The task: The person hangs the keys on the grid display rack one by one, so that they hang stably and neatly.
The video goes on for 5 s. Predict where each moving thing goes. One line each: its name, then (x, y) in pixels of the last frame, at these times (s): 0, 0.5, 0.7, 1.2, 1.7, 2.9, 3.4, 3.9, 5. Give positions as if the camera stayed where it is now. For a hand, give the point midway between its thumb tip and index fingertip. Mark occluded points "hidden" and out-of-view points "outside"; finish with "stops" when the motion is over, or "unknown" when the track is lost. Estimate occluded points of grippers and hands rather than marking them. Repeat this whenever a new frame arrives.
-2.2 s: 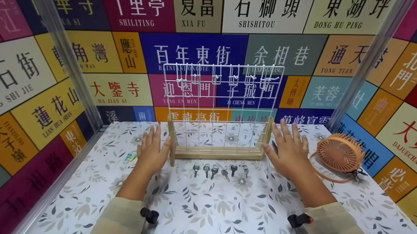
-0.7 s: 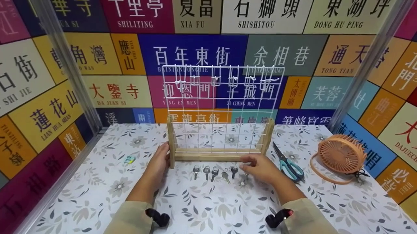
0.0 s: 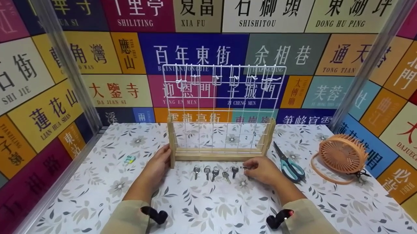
small silver key with ring: (247, 174) (246, 171) (245, 164) (232, 149) (210, 130) (181, 91) (183, 88) stops
right hand: (248, 166) (250, 162) (249, 156) (239, 141) (216, 121) (188, 85) (218, 120) (235, 137) (237, 163)

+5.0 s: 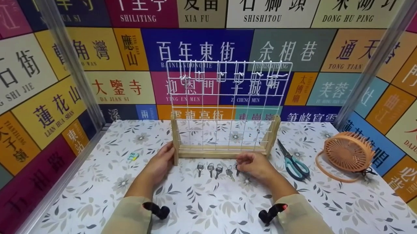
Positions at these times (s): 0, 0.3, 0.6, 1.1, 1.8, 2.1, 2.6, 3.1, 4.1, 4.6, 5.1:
large dark metal key with ring: (238, 169) (238, 170) (238, 170) (239, 168) (235, 154) (227, 150) (214, 123) (202, 91) (199, 84) stops
right hand: (241, 161) (241, 162) (241, 163) (243, 155) (239, 141) (232, 138) (219, 109) (206, 78) (217, 104) (233, 127) (234, 137)

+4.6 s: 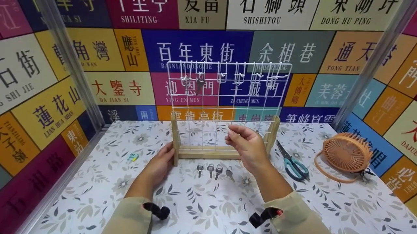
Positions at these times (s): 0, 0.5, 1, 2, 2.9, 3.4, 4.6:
brass-toned key with ring: (229, 174) (229, 174) (229, 174) (230, 174) (231, 154) (225, 144) (220, 87)
right hand: (233, 128) (234, 138) (234, 154) (233, 164) (236, 143) (232, 131) (230, 73)

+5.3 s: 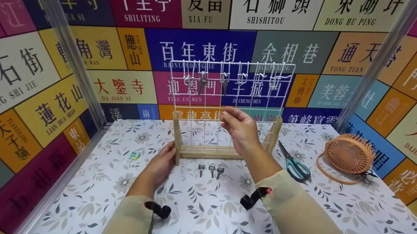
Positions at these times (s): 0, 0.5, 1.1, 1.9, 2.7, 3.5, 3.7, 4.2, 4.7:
broad-headed steel key with ring: (220, 171) (220, 171) (220, 171) (220, 171) (222, 152) (240, 120) (246, 103) (245, 86) (244, 87)
right hand: (228, 109) (219, 142) (222, 156) (224, 163) (227, 143) (246, 107) (252, 92) (255, 74) (254, 75)

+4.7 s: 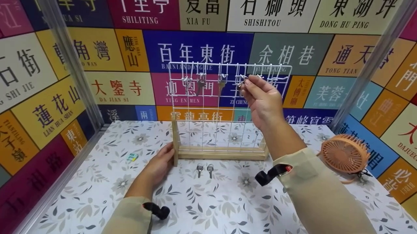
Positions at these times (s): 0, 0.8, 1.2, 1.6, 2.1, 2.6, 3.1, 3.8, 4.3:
right hand: (251, 76) (229, 120) (217, 136) (215, 149) (215, 155) (212, 162) (213, 165) stops

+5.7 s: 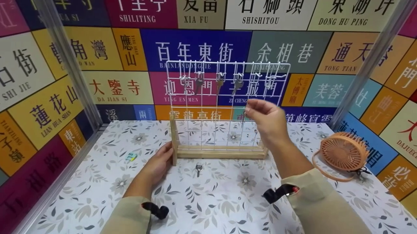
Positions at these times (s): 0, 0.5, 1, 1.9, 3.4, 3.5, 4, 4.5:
silver key with ring: (247, 114) (262, 87) (261, 84) (255, 85) stops
right hand: (250, 104) (268, 75) (269, 71) (258, 87) (201, 154) (202, 156) (200, 163) (201, 163)

